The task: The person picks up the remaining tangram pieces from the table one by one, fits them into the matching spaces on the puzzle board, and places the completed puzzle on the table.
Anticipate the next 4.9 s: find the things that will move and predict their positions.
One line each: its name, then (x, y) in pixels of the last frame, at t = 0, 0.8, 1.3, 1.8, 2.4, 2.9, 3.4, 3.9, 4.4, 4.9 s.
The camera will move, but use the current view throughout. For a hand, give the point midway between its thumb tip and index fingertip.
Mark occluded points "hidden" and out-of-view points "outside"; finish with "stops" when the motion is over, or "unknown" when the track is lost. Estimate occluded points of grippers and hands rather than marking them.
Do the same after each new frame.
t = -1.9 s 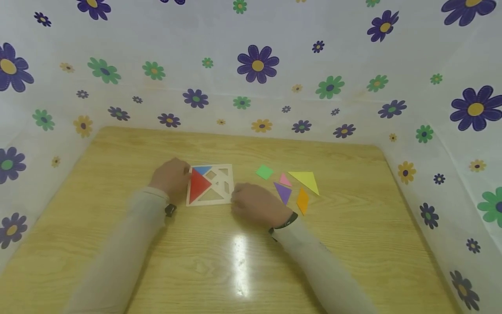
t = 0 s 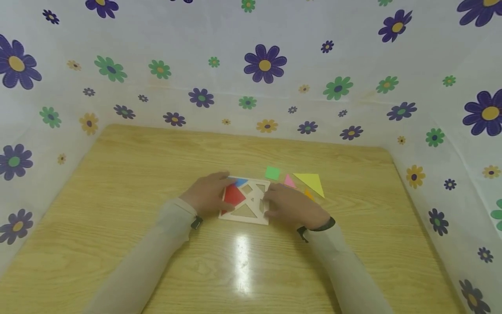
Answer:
large yellow triangle piece: (312, 181) (312, 181) (312, 181) (312, 181) (305, 185) (303, 185) (304, 183) (303, 177) (300, 174) (301, 172)
right hand: (267, 208) (272, 207) (284, 186) (317, 189) (313, 179) (314, 185) (315, 182) (317, 177) (313, 174) (312, 173)

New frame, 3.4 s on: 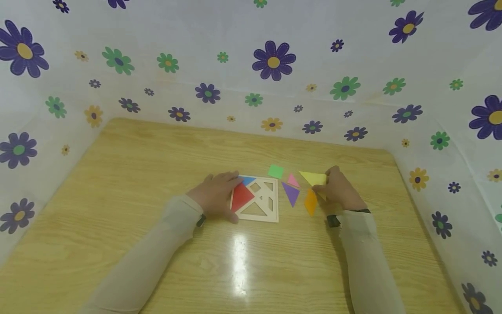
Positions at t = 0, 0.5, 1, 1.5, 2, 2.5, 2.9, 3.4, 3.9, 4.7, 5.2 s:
large yellow triangle piece: (316, 179) (316, 173) (313, 169) (312, 168) (310, 168) (305, 169) (300, 169) (291, 171) (283, 176) (262, 199) (258, 204)
right hand: (318, 181) (321, 177) (317, 174) (317, 173) (315, 172) (311, 172) (306, 173) (299, 176) (294, 180) (272, 197) (268, 202)

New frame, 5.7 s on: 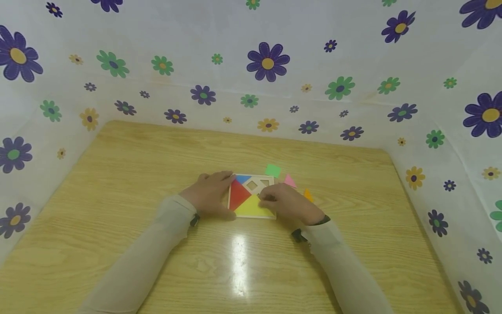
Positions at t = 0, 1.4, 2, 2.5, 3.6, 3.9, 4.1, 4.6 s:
right hand: (263, 204) (262, 205) (293, 180) (298, 183) (310, 200) (311, 204) (311, 202) (309, 189)

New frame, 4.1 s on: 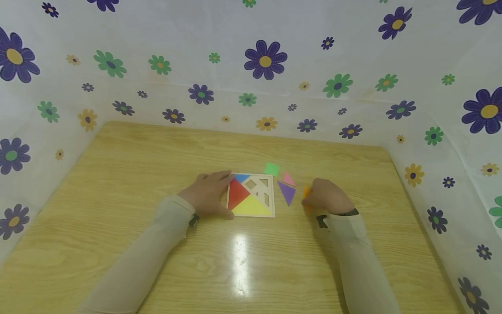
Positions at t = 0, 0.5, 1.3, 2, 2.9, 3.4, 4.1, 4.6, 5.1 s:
orange parallelogram piece: (307, 195) (306, 183) (300, 175) (291, 175) (283, 181) (274, 183) (266, 196) (267, 199) (267, 201)
right hand: (310, 201) (308, 188) (302, 173) (292, 171) (284, 178) (277, 178) (268, 189) (269, 192) (270, 196)

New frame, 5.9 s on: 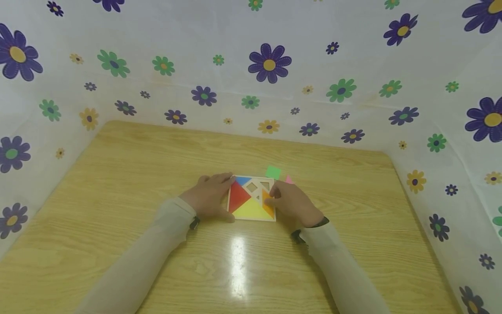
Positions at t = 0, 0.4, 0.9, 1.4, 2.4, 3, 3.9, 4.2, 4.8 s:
green square piece: (274, 173) (274, 173) (274, 173) (274, 173) (272, 172) (279, 180) (282, 185) (282, 188) (284, 177)
purple triangle piece: (288, 198) (288, 198) (288, 198) (289, 192) hidden hidden (303, 204) stops
right hand: (270, 199) (272, 198) (286, 190) (290, 194) (280, 183) (284, 182) (287, 186) (286, 186) (288, 175)

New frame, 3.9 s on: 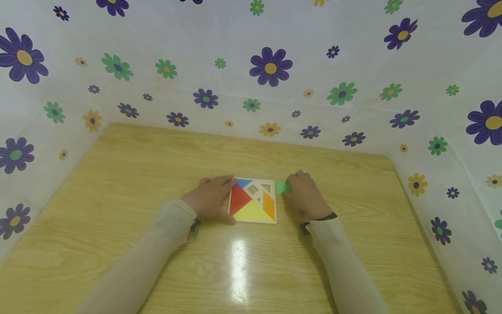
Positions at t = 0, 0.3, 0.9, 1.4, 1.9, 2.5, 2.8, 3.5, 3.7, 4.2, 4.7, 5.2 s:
green square piece: (282, 188) (283, 190) (284, 179) (280, 177) (278, 177) (275, 179) (272, 179) (255, 187) (253, 188) stops
right hand: (287, 188) (287, 188) (289, 177) (286, 176) (285, 178) (282, 178) (278, 179) (261, 185) (258, 186) stops

